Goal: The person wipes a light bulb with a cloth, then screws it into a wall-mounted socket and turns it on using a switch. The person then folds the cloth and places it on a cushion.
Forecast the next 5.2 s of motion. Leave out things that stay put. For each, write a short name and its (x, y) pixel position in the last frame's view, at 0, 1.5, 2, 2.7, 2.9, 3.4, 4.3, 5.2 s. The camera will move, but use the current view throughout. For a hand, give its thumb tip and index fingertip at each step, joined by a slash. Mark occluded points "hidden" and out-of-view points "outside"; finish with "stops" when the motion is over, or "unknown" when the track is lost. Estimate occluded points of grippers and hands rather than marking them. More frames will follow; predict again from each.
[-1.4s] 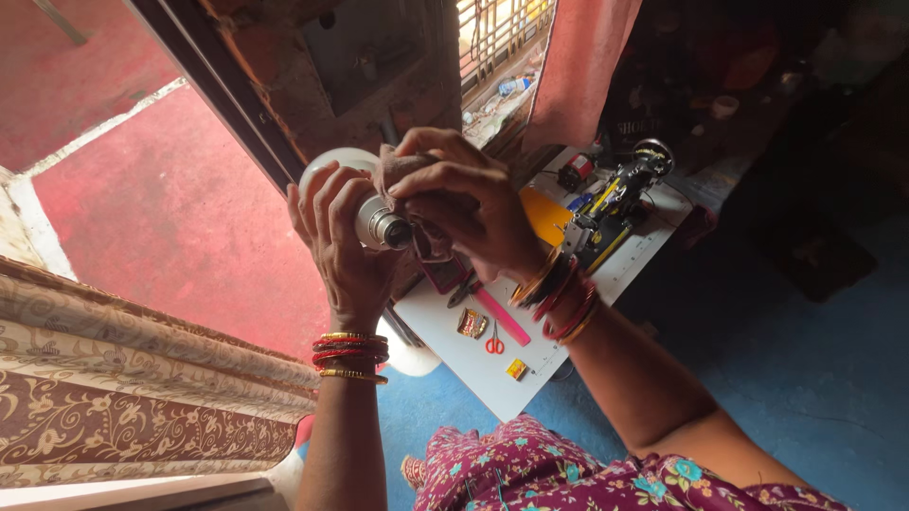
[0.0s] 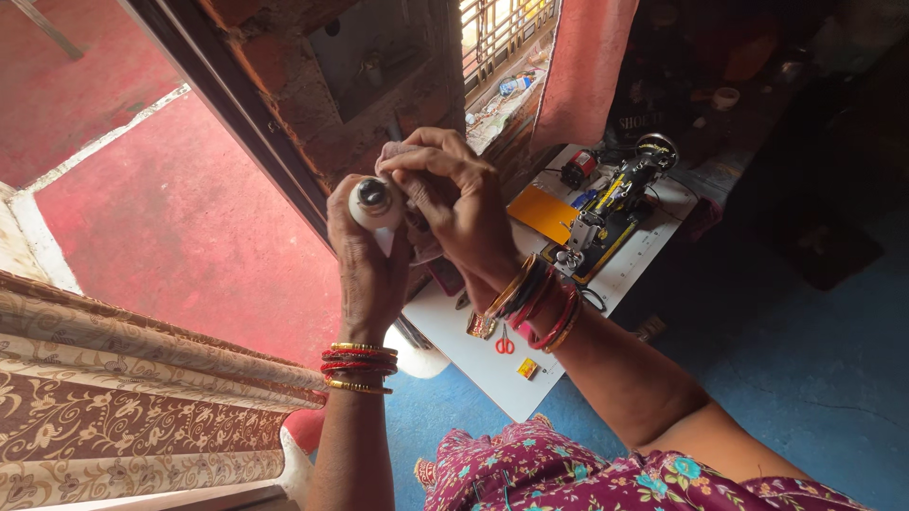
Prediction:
white light bulb: (376, 210) (380, 214) (390, 228) (403, 233) (409, 230) stops
pinkish-brown cloth: (419, 206) (420, 212) (409, 205) (448, 227) (437, 213) (448, 221) (453, 207) (443, 204)
left hand: (403, 223)/(368, 182) (393, 214)/(350, 173) (359, 200)/(376, 173) (366, 202)/(389, 173) (376, 201)/(401, 171) (367, 205)/(387, 174) (383, 199)/(402, 171) (379, 205)/(399, 170)
right hand: (394, 175)/(381, 162) (404, 217)/(394, 193) (391, 266)/(374, 214) (435, 279)/(411, 245) (433, 250)/(416, 213) (431, 269)/(415, 231) (438, 245)/(423, 210) (426, 243)/(413, 206)

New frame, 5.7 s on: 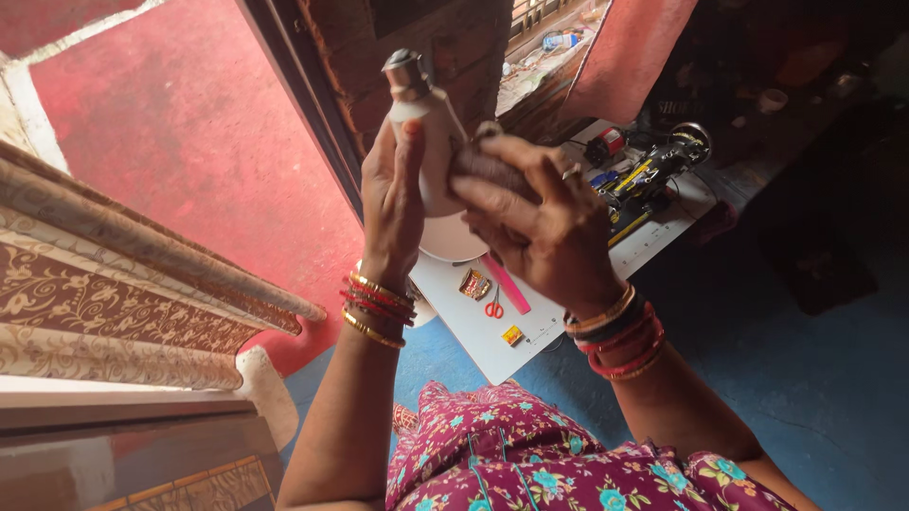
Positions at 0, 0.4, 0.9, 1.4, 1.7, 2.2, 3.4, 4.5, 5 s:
white light bulb: (435, 168) (433, 157) (430, 158) (430, 179) (447, 176) (449, 183) (435, 166) (445, 177) (457, 192)
pinkish-brown cloth: (490, 173) (480, 161) (476, 151) (529, 239) (535, 217) (518, 177) (458, 168) (566, 185) (517, 198)
left hand: (406, 124)/(435, 105) (405, 118)/(436, 102) (399, 123)/(427, 97) (349, 128)/(412, 108) (394, 141)/(401, 101) (419, 141)/(441, 127) (402, 133)/(430, 114) (389, 129)/(444, 123) (415, 147)/(458, 141)
right hand: (461, 213)/(455, 178) (455, 208)/(447, 172) (449, 198)/(441, 157) (511, 229)/(536, 146) (476, 264)/(550, 158) (492, 187)/(502, 135) (441, 214)/(414, 165) (551, 189)/(553, 154) (469, 212)/(475, 147)

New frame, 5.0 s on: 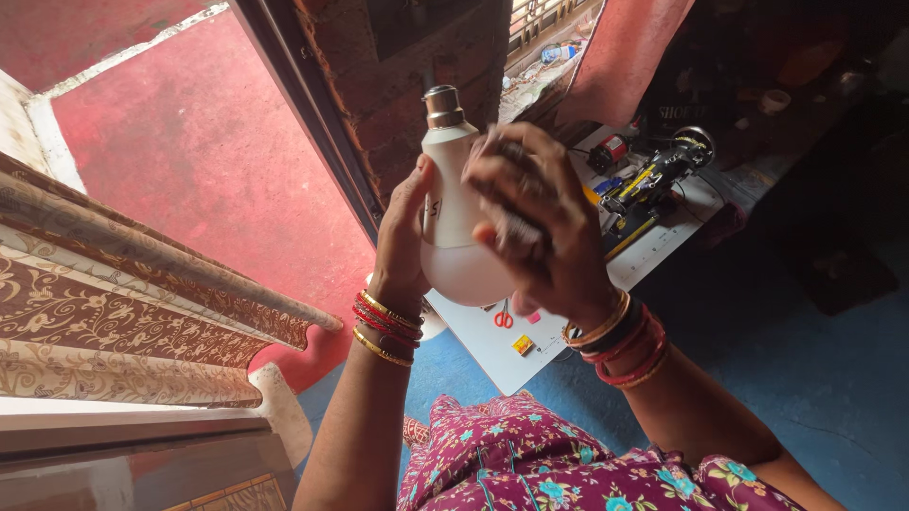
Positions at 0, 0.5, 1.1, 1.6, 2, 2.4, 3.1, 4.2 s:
white light bulb: (460, 207) (479, 224) (470, 184) (471, 201) (455, 193) (451, 203) (427, 184) (361, 110)
pinkish-brown cloth: (517, 213) (545, 289) (514, 202) (513, 205) (536, 261) (516, 261) (475, 153) (454, 30)
left hand: (418, 166)/(459, 157) (424, 181)/(452, 139) (446, 179)/(463, 166) (444, 177)/(471, 177) (408, 180)/(428, 162) (464, 210)/(442, 186) (402, 162)/(447, 144) (295, 104)/(342, 84)
right hand: (471, 228)/(474, 164) (534, 256)/(504, 203) (454, 232)/(493, 140) (464, 211)/(489, 105) (511, 187)/(484, 179) (536, 165)/(514, 164) (424, 219)/(442, 114) (436, 123)/(425, 75)

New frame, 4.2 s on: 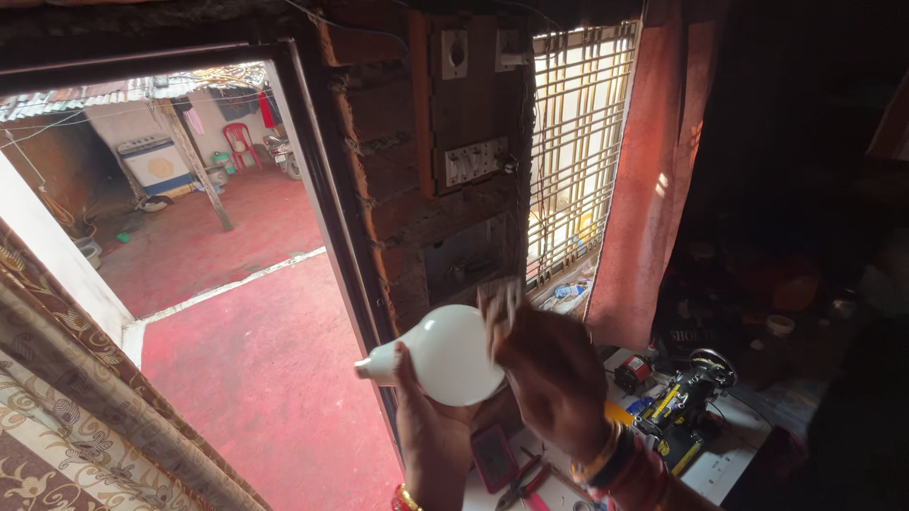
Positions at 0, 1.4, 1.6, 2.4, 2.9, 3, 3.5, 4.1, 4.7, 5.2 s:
white light bulb: (438, 358) (481, 280) (489, 274) (457, 228) (492, 240) (499, 245) (464, 251) (513, 302) (509, 350) (531, 386)
pinkish-brown cloth: (508, 324) (568, 304) (609, 294) (505, 277) (572, 297) (587, 303) (539, 280) (562, 408) (567, 402) (626, 458)
left hand: (397, 356)/(424, 339) (462, 278)/(479, 259) (465, 268)/(478, 249) (458, 221)/(450, 212) (500, 225)/(495, 209) (507, 226)/(502, 211) (461, 238)/(442, 234) (530, 298)/(490, 273) (520, 345)/(516, 328) (506, 359)/(507, 323)
right hand: (497, 375)/(492, 349) (550, 352)/(552, 328) (565, 338)/(571, 313) (510, 319)/(481, 287) (507, 283)/(517, 196) (522, 276)/(507, 212) (513, 312)/(531, 255) (536, 342)/(544, 303) (542, 370)/(544, 328) (614, 456)/(594, 421)

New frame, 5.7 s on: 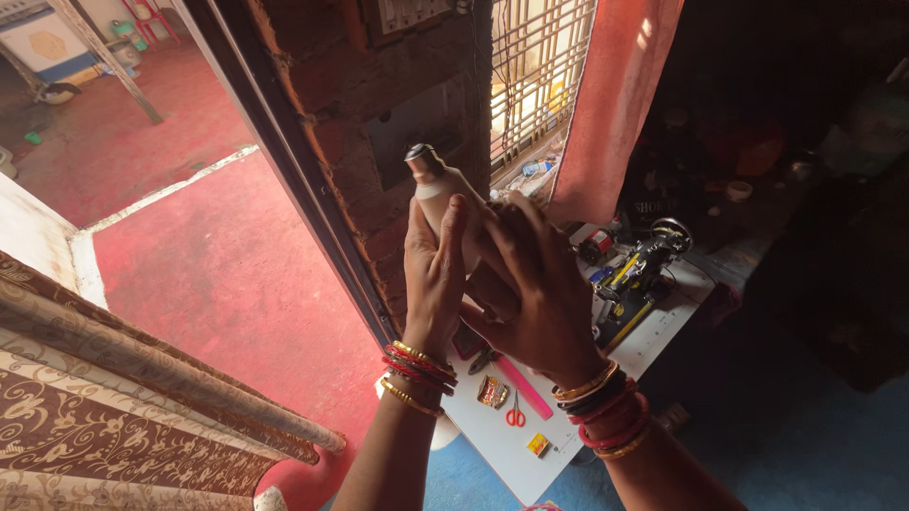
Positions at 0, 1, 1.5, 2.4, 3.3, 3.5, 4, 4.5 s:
white light bulb: (463, 227) (493, 271) (455, 242) (454, 242) (476, 254) (474, 252) (462, 231) (490, 250)
pinkish-brown cloth: (497, 270) (558, 309) (531, 319) (523, 303) (547, 316) (551, 329) (497, 287) (557, 310)
left hand: (454, 204)/(456, 188) (484, 236)/(494, 218) (397, 220)/(423, 208) (409, 205)/(433, 179) (420, 206)/(460, 199) (419, 209)/(449, 193) (438, 212)/(449, 202) (462, 224)/(476, 204)
right hand: (452, 302)/(491, 205) (494, 233)/(474, 180) (539, 225)/(481, 219) (484, 255)/(494, 195) (531, 234)/(497, 209) (529, 270)/(524, 224) (461, 311)/(487, 227) (537, 224)/(512, 208)

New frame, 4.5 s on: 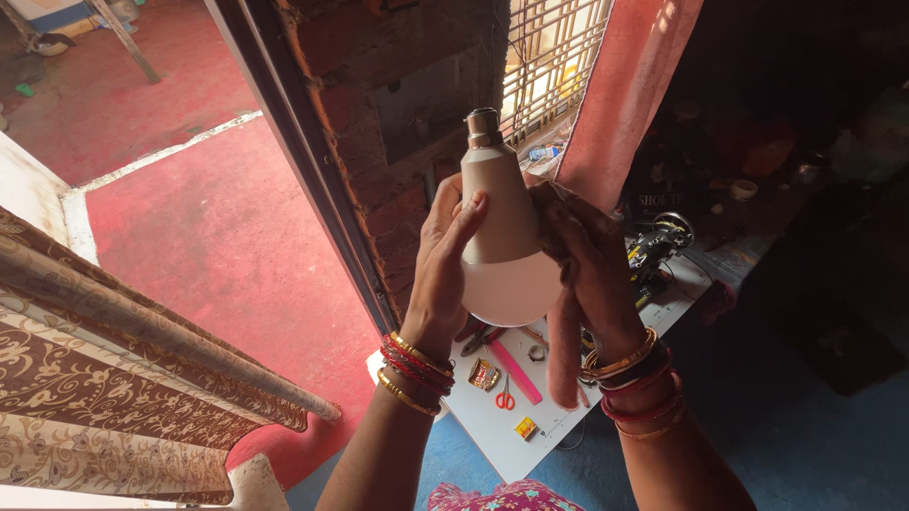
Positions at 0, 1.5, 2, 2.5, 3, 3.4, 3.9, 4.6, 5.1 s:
white light bulb: (501, 230) (506, 231) (485, 208) (492, 199) (491, 215) (512, 212) (507, 214) (533, 232) (525, 239)
pinkish-brown cloth: (564, 295) (569, 299) (528, 230) (538, 323) (562, 248) (558, 308) (558, 258) (574, 253) (559, 261)
left hand: (475, 201)/(489, 182) (485, 198)/(489, 177) (470, 181)/(475, 159) (451, 180)/(455, 158) (437, 185)/(468, 170) (462, 187)/(460, 164) (485, 194)/(506, 195) (563, 257)/(520, 201) (554, 256)/(512, 211)
right hand: (551, 206)/(525, 189) (550, 193)/(532, 197) (484, 251)/(532, 180) (583, 204)/(539, 195) (559, 242)/(573, 187) (585, 239)/(557, 210) (547, 250)/(557, 197) (547, 175)/(571, 136) (534, 196)/(569, 155)

